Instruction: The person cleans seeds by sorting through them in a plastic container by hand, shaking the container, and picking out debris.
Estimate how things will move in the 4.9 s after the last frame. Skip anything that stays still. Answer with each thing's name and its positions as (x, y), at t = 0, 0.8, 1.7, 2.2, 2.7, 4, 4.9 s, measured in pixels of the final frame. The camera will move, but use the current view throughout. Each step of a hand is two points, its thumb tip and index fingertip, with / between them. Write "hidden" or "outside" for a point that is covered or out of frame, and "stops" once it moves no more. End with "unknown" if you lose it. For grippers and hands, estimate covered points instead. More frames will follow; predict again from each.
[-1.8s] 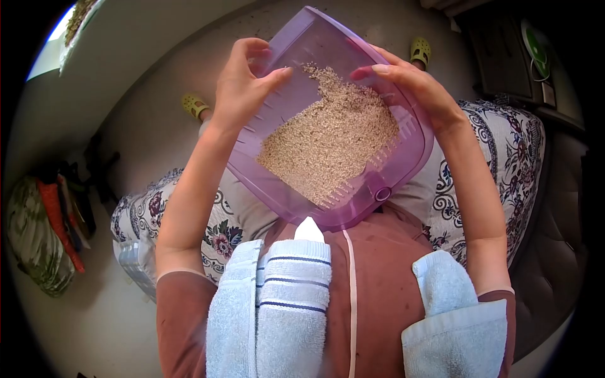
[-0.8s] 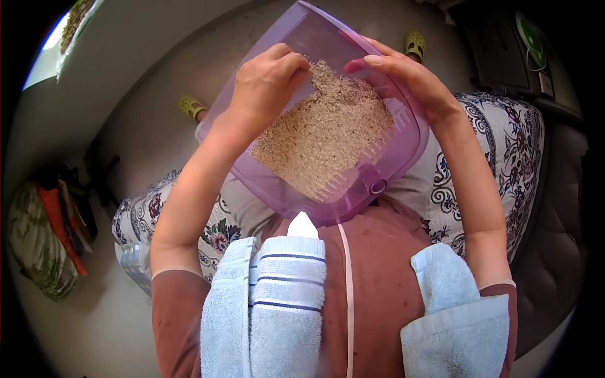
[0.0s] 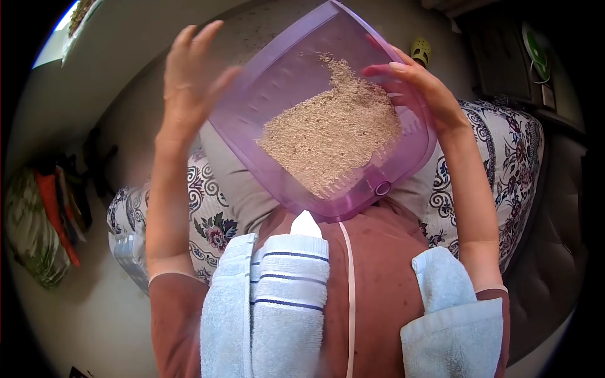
translucent purple plastic dustpan with seeds: (325, 115) (328, 98) (315, 39) (334, 49) (327, 91) (320, 48) (316, 98)
left hand: (232, 65)/(218, 20) (225, 96)/(256, 83) (168, 64)/(184, 31) (160, 61)/(174, 32) (218, 59)/(225, 42) (164, 70)/(176, 38) (212, 79)/(217, 62)
right hand: (392, 66)/(369, 49) (407, 67)/(388, 46) (458, 62)/(443, 9) (481, 72)/(461, 17) (418, 80)/(404, 54) (469, 79)/(449, 27) (407, 83)/(394, 55)

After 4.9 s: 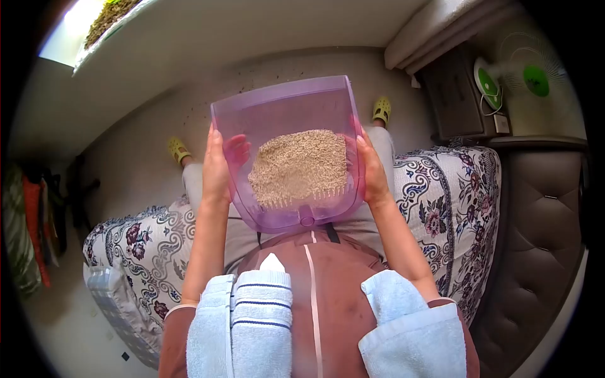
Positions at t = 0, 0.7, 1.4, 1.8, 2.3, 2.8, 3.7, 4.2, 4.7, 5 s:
translucent purple plastic dustpan with seeds: (290, 153) (301, 142) (298, 130) (294, 158) (295, 142) (294, 117) (297, 160) (297, 148) (301, 134) (303, 157)
left hand: (214, 130)/(216, 118) (208, 116)/(214, 103) (176, 106)/(192, 87) (210, 130)/(217, 115) (204, 123)/(212, 102) (184, 100)/(191, 74) (220, 128)/(227, 113) (218, 128)/(226, 111) (207, 116)/(213, 95) (228, 125)/(232, 111)
right hand: (358, 138)/(350, 117) (382, 127)/(370, 102) (409, 133)/(394, 95) (368, 145)/(357, 125) (376, 145)/(370, 118) (387, 128)/(384, 96) (369, 144)/(359, 127) (372, 151)/(364, 128) (384, 146)/(377, 118) (373, 152)/(363, 132)

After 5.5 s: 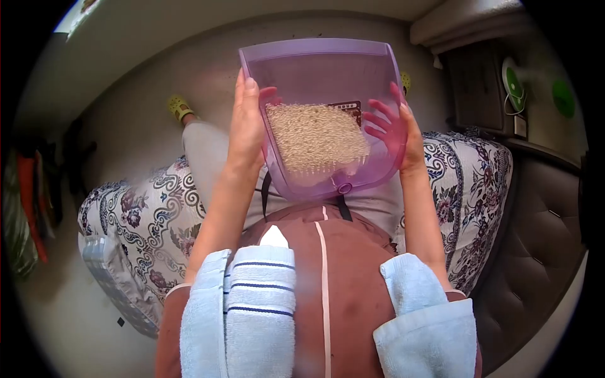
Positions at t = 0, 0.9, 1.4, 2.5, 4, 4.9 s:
translucent purple plastic dustpan with seeds: (323, 116) (302, 129) (306, 130) (308, 135) (310, 139) (322, 109)
left hand: (243, 79)/(240, 64) (308, 139)/(309, 131) (312, 143)/(311, 136) (304, 138)/(310, 144) (314, 176)/(316, 171) (224, 66)/(254, 66)
right hand: (400, 106)/(386, 88) (369, 124)/(366, 88) (370, 129)/(368, 91) (375, 132)/(370, 98) (381, 136)/(375, 103) (395, 89)/(387, 69)

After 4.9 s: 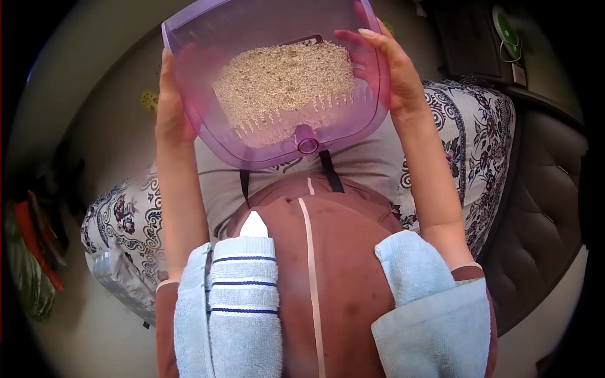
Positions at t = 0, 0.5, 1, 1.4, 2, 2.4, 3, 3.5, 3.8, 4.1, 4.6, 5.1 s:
translucent purple plastic dustpan with seeds: (282, 71) (254, 75) (255, 77) (242, 83) (268, 78) (244, 87) (282, 78) (285, 74) (245, 90) (250, 90) (239, 86) (247, 76)
left hand: (162, 55)/(200, 44) (166, 76)/(192, 67) (166, 79)/(190, 70) (158, 87)/(183, 78) (182, 82)/(201, 72) (163, 93)/(183, 82) (193, 84)/(212, 75) (200, 79)/(216, 67) (168, 94)/(189, 87) (171, 103)/(190, 93) (168, 92)/(187, 84) (173, 83)/(191, 75)
right hand: (366, 33)/(354, 12) (316, 41)/(320, 17) (321, 39)/(321, 26) (306, 51)/(307, 30) (341, 44)/(333, 28) (313, 53)/(311, 31) (358, 46)/(342, 30) (361, 42)/(341, 27) (308, 53)/(305, 39) (307, 52)/(302, 33) (287, 55)/(288, 37) (301, 48)/(300, 35)

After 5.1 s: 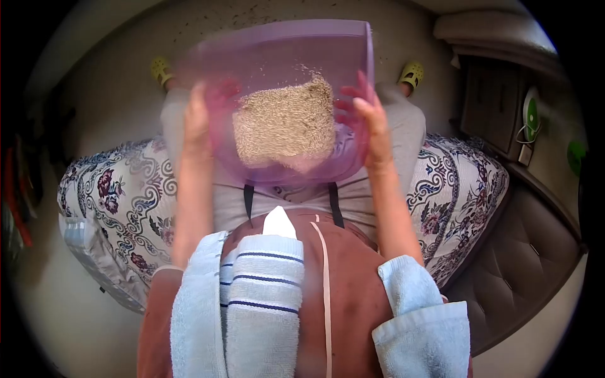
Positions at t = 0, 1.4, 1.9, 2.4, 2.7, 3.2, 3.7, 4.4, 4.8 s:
translucent purple plastic dustpan with seeds: (287, 102) (336, 128) (344, 188) (340, 200) (342, 204) (343, 214) (340, 223) (341, 224) (340, 219)
left hand: (201, 78)/(222, 72) (222, 123)/(249, 104) (332, 183)/(342, 176) (347, 171)/(347, 163) (352, 174)/(349, 165) (335, 158)/(332, 142) (334, 187)/(346, 183) (343, 214)/(345, 208) (283, 133)/(284, 109)
right hand: (357, 101)/(355, 76) (424, 99)/(395, 72) (429, 159)/(397, 119) (418, 163)/(383, 122) (420, 168)/(385, 126) (421, 183)/(385, 135) (418, 194)/(384, 149) (417, 195)/(387, 152) (418, 189)/(387, 142)

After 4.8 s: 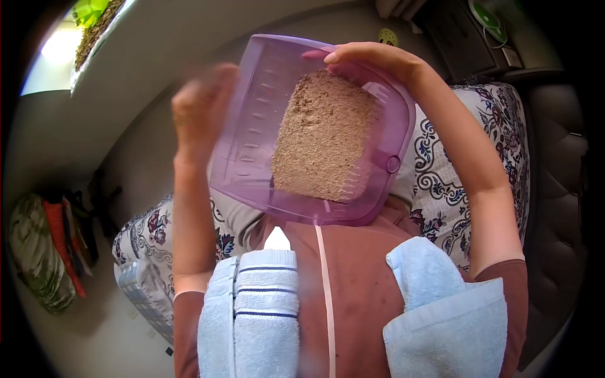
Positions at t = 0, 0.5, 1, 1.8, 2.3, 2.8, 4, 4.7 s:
left hand: (231, 80)/(228, 69) (293, 105)/(290, 99) (294, 102)/(294, 96) (292, 109)/(288, 97) (293, 119)/(295, 108) (289, 112)/(286, 109) (281, 104)/(291, 98) (183, 64)/(176, 52)

